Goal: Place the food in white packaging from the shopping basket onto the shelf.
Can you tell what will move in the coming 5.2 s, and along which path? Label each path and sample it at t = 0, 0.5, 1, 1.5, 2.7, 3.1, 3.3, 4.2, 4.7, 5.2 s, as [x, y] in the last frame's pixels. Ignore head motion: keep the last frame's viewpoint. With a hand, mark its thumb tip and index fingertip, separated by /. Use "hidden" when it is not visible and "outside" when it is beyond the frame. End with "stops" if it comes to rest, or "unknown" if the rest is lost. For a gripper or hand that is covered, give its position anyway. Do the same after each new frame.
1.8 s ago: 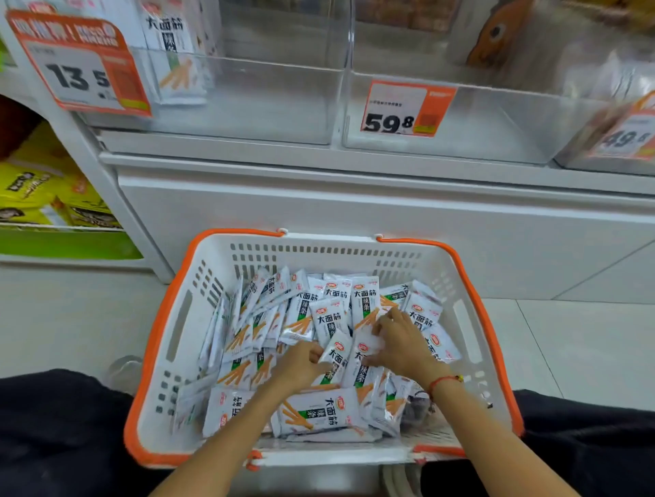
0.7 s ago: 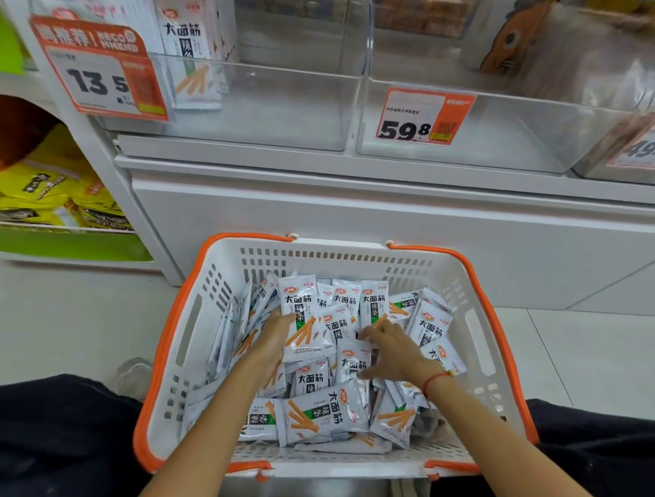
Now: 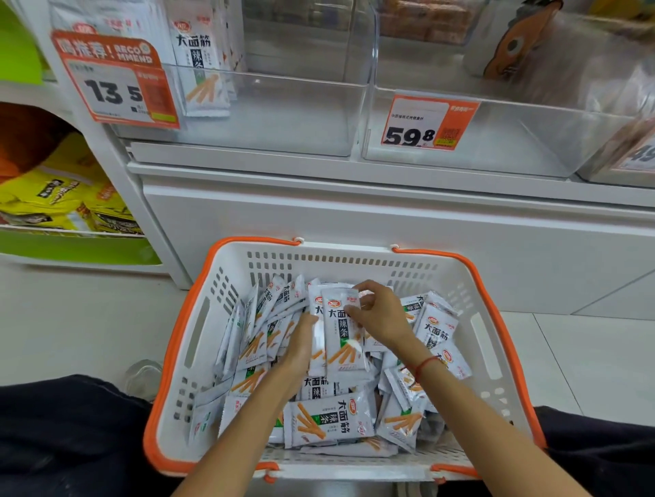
first stack of white snack packets: [336, 330] [298, 307] [304, 313] [310, 293] [198, 16] [202, 45] [206, 52] [203, 59] stops
left hand: [320, 313]/[319, 313] [296, 292]/[282, 287] [299, 307]/[298, 303] [303, 289]/[320, 293] [188, 12]/outside [184, 17]/[196, 32] [188, 39]/[188, 47] unknown
right hand: [344, 306]/[351, 293] [344, 343]/[361, 335] [357, 309]/[347, 300] [308, 295]/[329, 267] [205, 42]/[208, 17] [203, 78]/[214, 77] [200, 90]/[215, 80] [199, 90]/[211, 25] [187, 100]/[209, 113] [221, 94]/[195, 102]

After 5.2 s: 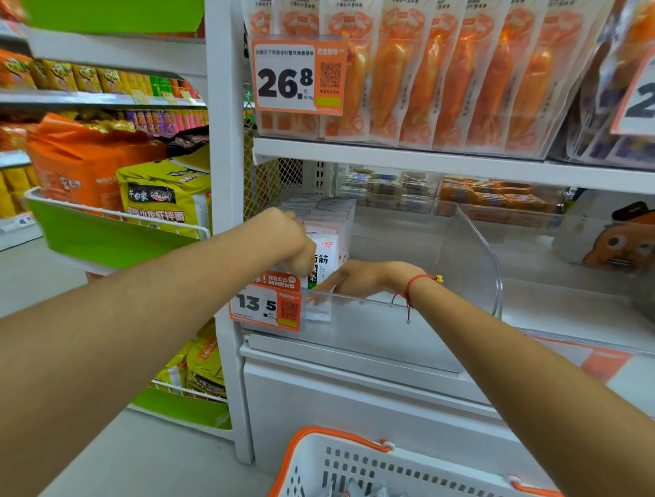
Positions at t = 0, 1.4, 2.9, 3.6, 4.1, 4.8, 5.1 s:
left hand: [303, 265]/[313, 255] outside outside outside outside outside outside
right hand: [335, 296]/[310, 299] outside outside outside outside outside outside

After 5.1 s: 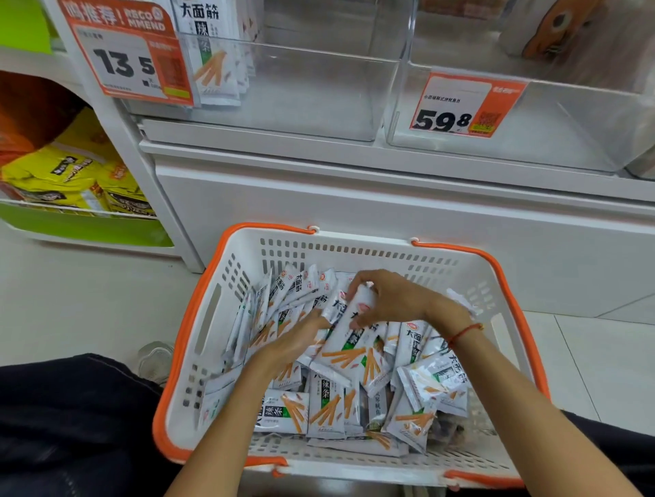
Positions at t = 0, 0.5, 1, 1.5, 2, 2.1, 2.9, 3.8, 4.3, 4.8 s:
second stack of white snack packets: [336, 333] [330, 301] [298, 202] outside outside [199, 15] [210, 35] [197, 40] stops
third stack of white snack packets: hidden hidden hidden hidden hidden hidden hidden hidden [326, 398] [341, 314]
left hand: [325, 313]/[331, 305] [324, 290]/[330, 302] [296, 192]/[300, 188] outside [190, 1]/outside [185, 5]/outside [190, 7]/outside [260, 247]/[287, 241] [298, 337]/[292, 319] [345, 319]/[336, 297]
right hand: [348, 325]/[344, 296] [325, 281]/[349, 238] [296, 204]/[286, 170] outside [190, 30]/outside [192, 42]/[213, 15] [212, 49]/[221, 39] [320, 260]/[313, 261] [326, 358]/[326, 342] [343, 297]/[340, 294]

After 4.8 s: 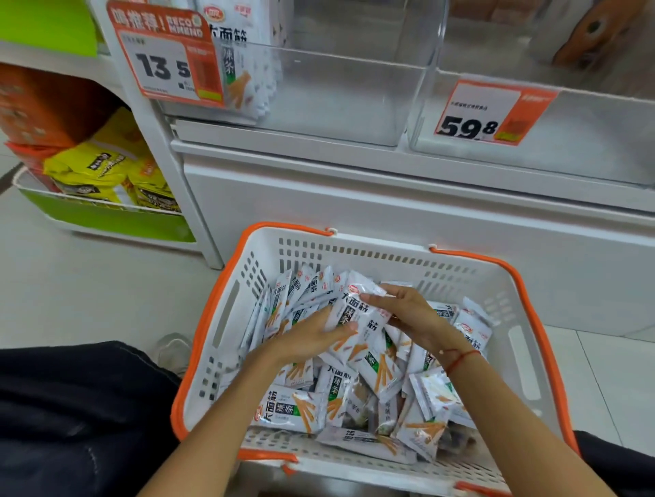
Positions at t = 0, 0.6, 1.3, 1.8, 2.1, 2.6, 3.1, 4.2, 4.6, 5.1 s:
third stack of white snack packets: [355, 316] [286, 134] outside [220, 14] [227, 44] [237, 54] [227, 44] [231, 50] stops
fourth stack of white snack packets: hidden hidden hidden hidden hidden hidden hidden hidden [323, 288] [337, 290]
left hand: [359, 321]/[351, 299] [274, 139]/[281, 123] outside outside outside [234, 1]/[235, 0] outside [285, 299]/[292, 282] [295, 306]/[297, 287] [330, 270]/[340, 269]
right hand: [359, 299]/[355, 296] [311, 129]/[289, 112] outside [224, 4]/[247, 10] [233, 42]/[245, 42] [244, 53]/[256, 61] [225, 13]/[244, 15] [345, 309]/[344, 303] [326, 282]/[336, 293] [358, 270]/[369, 286]

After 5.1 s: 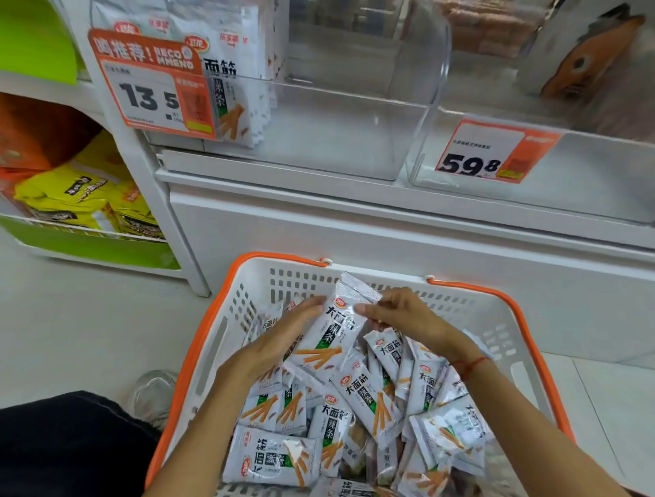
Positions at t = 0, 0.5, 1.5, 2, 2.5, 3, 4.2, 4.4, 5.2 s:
fourth stack of white snack packets: [334, 328] [253, 281] [330, 326] [330, 320] [330, 265] outside [304, 56] [303, 62] [311, 38]
left hand: [326, 306]/[336, 303] [250, 284]/[249, 273] [314, 320]/[315, 327] [315, 301]/[344, 303] [325, 256]/[352, 254] [312, 14]/outside unknown
right hand: [356, 308]/[368, 324] [287, 324]/[307, 332] [360, 306]/[351, 307] [350, 309]/[345, 289] [321, 268]/[314, 264] outside unknown

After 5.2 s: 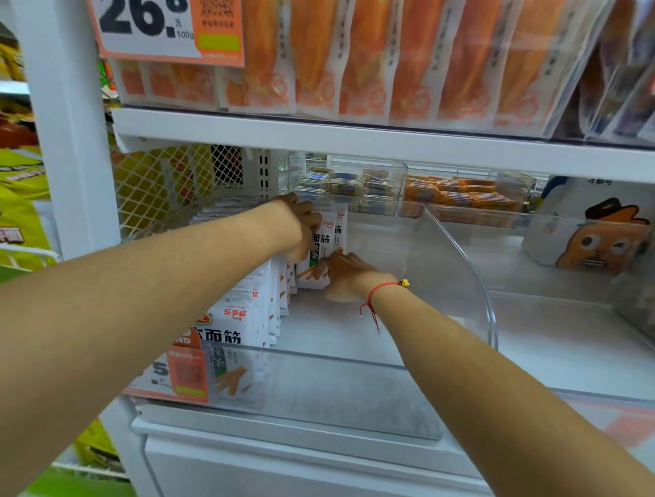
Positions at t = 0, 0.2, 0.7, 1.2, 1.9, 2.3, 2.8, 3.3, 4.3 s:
left hand: [305, 248]/[315, 234] [300, 251]/[317, 236] [303, 235]/[322, 230] [299, 244]/[319, 229] [343, 271]/[350, 254] outside outside outside outside
right hand: [328, 289]/[314, 275] [333, 261]/[338, 255] [325, 260]/[320, 265] [328, 289]/[315, 250] [373, 327]/[350, 319] outside outside outside outside

